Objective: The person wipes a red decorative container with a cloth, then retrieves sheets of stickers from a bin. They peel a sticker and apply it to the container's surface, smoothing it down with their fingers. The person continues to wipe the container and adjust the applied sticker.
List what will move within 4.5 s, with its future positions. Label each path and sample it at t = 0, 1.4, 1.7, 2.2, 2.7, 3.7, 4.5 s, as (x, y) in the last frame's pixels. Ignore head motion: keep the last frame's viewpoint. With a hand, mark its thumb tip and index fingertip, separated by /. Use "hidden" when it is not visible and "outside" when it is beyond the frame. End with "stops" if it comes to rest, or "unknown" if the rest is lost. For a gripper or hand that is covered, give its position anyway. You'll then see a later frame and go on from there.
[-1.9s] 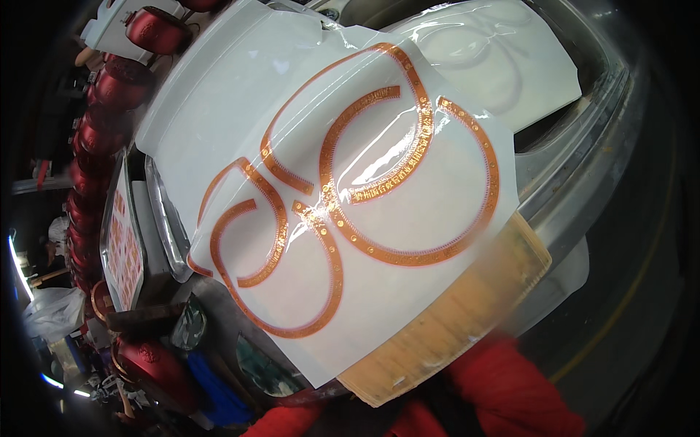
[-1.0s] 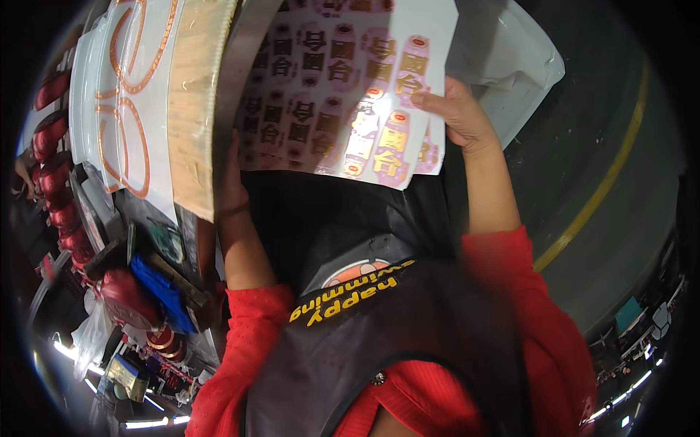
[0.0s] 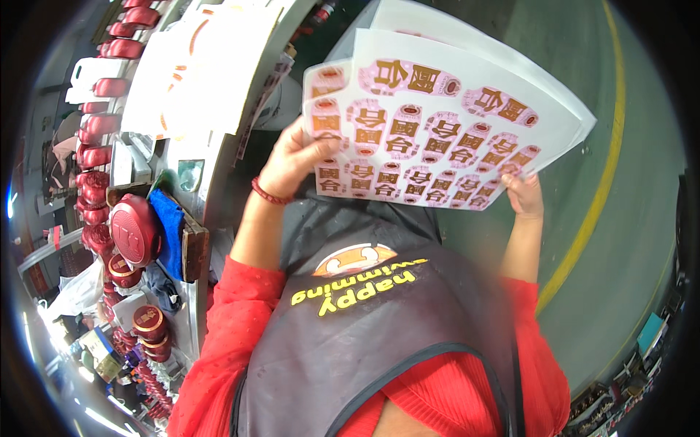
stack of pink and gold decal sheets: (432, 126) (431, 139) (437, 141) (416, 108) (427, 115) (435, 127) (432, 132)
left hand: (332, 144)/(339, 123) (321, 180)/(315, 143) (321, 179)/(318, 157) (320, 158)/(325, 138) (365, 125)/(370, 113) (237, 163)/(227, 164) (225, 149)/(216, 150)
right hand: (502, 181)/(508, 147) (480, 176)/(488, 144) (483, 175)/(489, 146) (490, 162)/(491, 134) (506, 169)/(479, 136) (471, 160)/(472, 141) (476, 163)/(477, 147)

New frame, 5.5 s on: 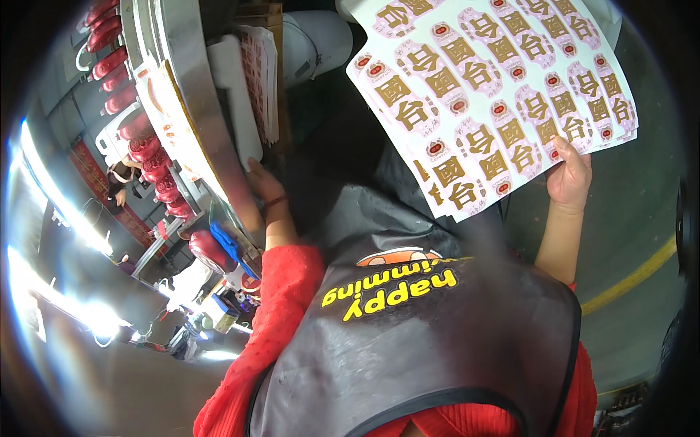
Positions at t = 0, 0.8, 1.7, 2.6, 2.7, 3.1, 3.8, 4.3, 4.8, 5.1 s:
stack of pink and gold decal sheets: (492, 93) (490, 108) (499, 96) (502, 89) (502, 88) (501, 83) (500, 92) (501, 93) (486, 66) (474, 57)
pile of white-backed decal sheets: (246, 93) (249, 107) (256, 98) (265, 80) (264, 73) (263, 46) (265, 51) (265, 55) (254, 72) (254, 72)
left hand: (254, 159)/(250, 160) (260, 172)/(263, 178) (256, 151)/(254, 144) (254, 113)/(256, 118) (262, 100)/(251, 106) (284, 56)/(266, 56) (250, 70)/(253, 70) (261, 84)/(245, 76) (328, 52)/(334, 30) (370, 91)/(370, 55)
right hand: (560, 139)/(564, 108) (559, 141)/(563, 111) (567, 137)/(573, 103) (568, 132)/(573, 98) (567, 133)/(572, 99) (568, 138)/(572, 104) (567, 140)/(572, 107) (566, 141)/(570, 109) (559, 136)/(562, 90) (556, 126)/(555, 77)

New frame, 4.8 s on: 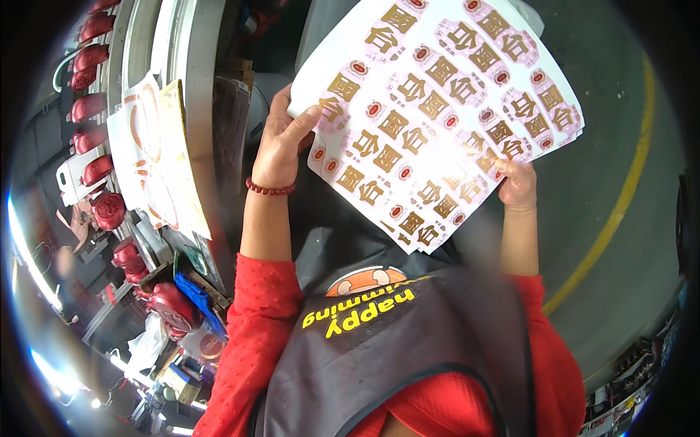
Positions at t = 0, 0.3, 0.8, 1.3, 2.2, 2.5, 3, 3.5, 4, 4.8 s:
stack of pink and gold decal sheets: (432, 115) (422, 108) (391, 99) (357, 106) (248, 111) outside (162, 7) outside outside outside
small white wiping cloth: hidden hidden hidden hidden hidden (264, 228) (292, 219) hidden hidden hidden
left hand: (302, 107)/(303, 89) (337, 142)/(337, 111) (310, 202)/(311, 133) (316, 252)/(305, 161) (258, 261)/(250, 197) (262, 245)/(258, 195) (292, 231)/(293, 199) (304, 219)/(311, 210) (309, 215)/(320, 211) (304, 214)/(318, 210)
right hand: (498, 164)/(496, 125) (494, 156)/(489, 115) (480, 134)/(478, 102) (456, 116)/(435, 88) (418, 99)/(411, 59) outside outside (225, 0)/outside outside (208, 11)/(177, 17)

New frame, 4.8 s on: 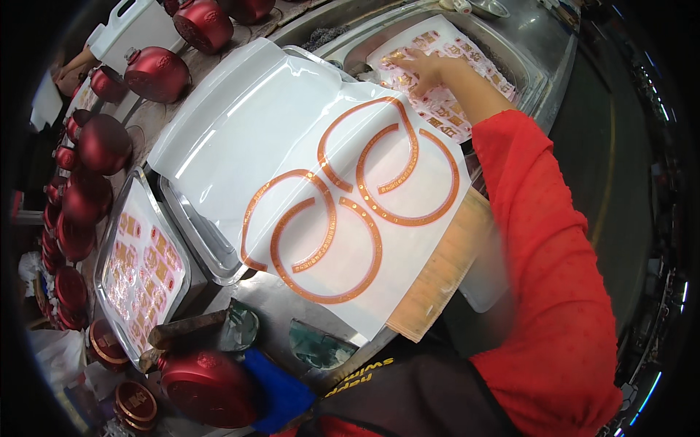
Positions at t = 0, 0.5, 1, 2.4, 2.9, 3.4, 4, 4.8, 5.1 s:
stack of pink and gold decal sheets: (443, 74) (443, 76) (444, 71) (447, 90) stops
green plastic squeegee: (319, 345) (319, 345) (319, 345) hidden (227, 370) (296, 357) hidden hidden hidden
gold character decal: hidden hidden hidden hidden hidden hidden hidden (172, 136) (164, 185)
small white wiping cloth: hidden hidden hidden hidden (210, 413) (241, 406) (206, 414) (196, 414) (193, 410)
left hand: (376, 331)/(377, 330) (383, 333)/(384, 330) (394, 368)/(392, 342) (270, 399)/(228, 391) (255, 420)/(200, 405) (289, 420)/(249, 394) (242, 432)/(216, 403) (240, 420)/(193, 394) (206, 403)/(174, 364)
right hand: (419, 98)/(387, 59) (454, 136)/(434, 84) (487, 79)/(489, 69) (350, 255)/(314, 235) (232, 354)/(208, 332) (296, 333)/(272, 301) (196, 179)/(171, 200) (170, 131)/(182, 114) (245, 110)/(253, 100)

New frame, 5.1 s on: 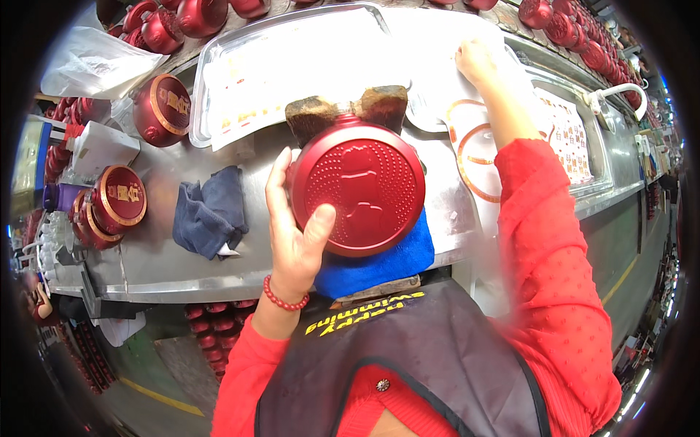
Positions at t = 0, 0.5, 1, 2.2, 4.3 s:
gold character decal: (397, 35) (450, 149) (371, 184) (362, 190) (359, 192)
small white wiping cloth: (269, 216) (271, 203) (273, 190) hidden (269, 140)
left hand: (327, 207)/(287, 154) (323, 188)/(298, 143) (371, 213)/(289, 159) unknown
right hand: (452, 51)/(461, 50) (479, 130)/(489, 125) (361, 148)/(366, 133) (342, 150)/(356, 132) unknown

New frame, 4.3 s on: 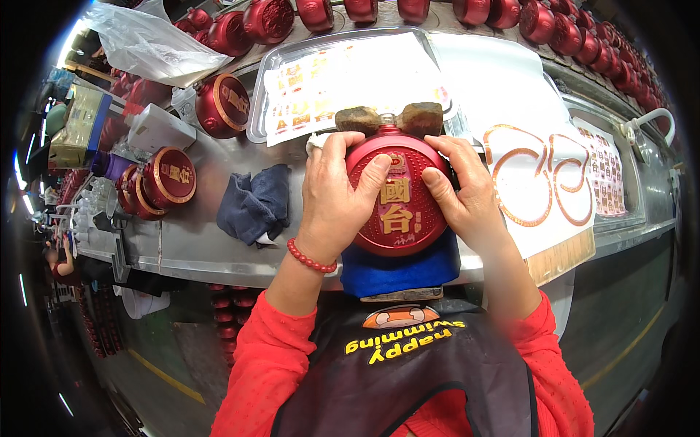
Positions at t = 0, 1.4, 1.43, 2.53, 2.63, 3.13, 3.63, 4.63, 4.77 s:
green plastic squeegee: hidden (474, 226) (471, 213) (364, 209) (380, 256) hidden hidden hidden hidden
curved orange-gold decal strip: (585, 149) (585, 149) (585, 149) (585, 149) (585, 149) (585, 149) (591, 141) (556, 153) (584, 209)
small white wiping cloth: (318, 141) (395, 240) (395, 240) (335, 205) (334, 219) (324, 219) (319, 222) (399, 122) (397, 146)
left hand: (390, 159)/(359, 140) (405, 269)/(421, 244) (405, 268)/(421, 243) (373, 270)/(316, 201) (361, 280)/(312, 205) (350, 259)/(304, 206) (345, 254)/(299, 209) (395, 193)/(409, 143) (492, 173)/(495, 126)

